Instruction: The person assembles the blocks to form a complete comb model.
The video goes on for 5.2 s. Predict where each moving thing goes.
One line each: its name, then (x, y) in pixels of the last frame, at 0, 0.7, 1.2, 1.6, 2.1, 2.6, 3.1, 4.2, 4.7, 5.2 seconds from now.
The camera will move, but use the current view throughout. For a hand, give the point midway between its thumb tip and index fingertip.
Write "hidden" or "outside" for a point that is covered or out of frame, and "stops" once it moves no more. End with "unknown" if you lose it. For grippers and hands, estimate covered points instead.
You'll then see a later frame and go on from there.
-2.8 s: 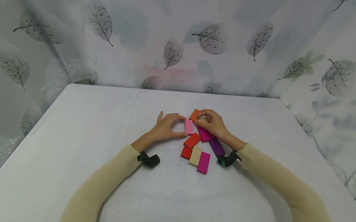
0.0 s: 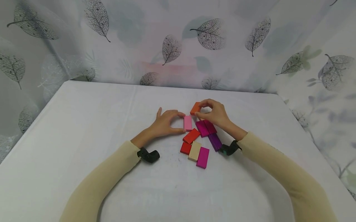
right hand: (199, 110) (199, 108) (198, 107) (195, 109) (194, 111) (194, 111) (195, 111) (194, 115) stops

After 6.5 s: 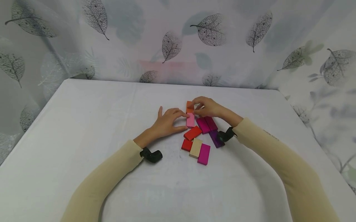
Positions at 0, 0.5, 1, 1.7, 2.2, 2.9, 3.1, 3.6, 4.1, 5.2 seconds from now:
left hand: (189, 123) (189, 122) (190, 121) (193, 116) stops
right hand: (193, 110) (194, 109) (195, 109) (196, 110) (195, 111) (195, 112) (195, 112) (195, 111) (195, 117) (193, 131)

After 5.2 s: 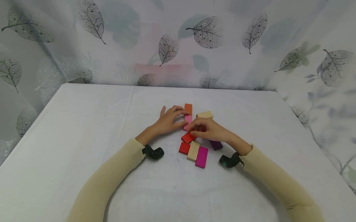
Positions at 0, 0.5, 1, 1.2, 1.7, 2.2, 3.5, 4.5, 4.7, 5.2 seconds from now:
natural wood block: (193, 151) (193, 151) (193, 151) (193, 151) (193, 151) (192, 154) (192, 155) (192, 157) stops
right hand: (190, 133) (191, 135) (192, 136) (193, 137) (194, 139) (195, 140) (191, 140) stops

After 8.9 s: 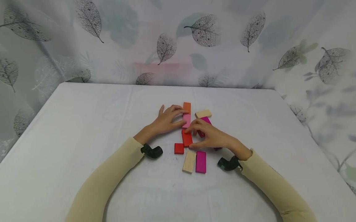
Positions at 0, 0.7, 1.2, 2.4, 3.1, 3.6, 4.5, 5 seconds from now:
right hand: (189, 140) (188, 139) (188, 139) (189, 138) (190, 138) (190, 138) (189, 145) (190, 149)

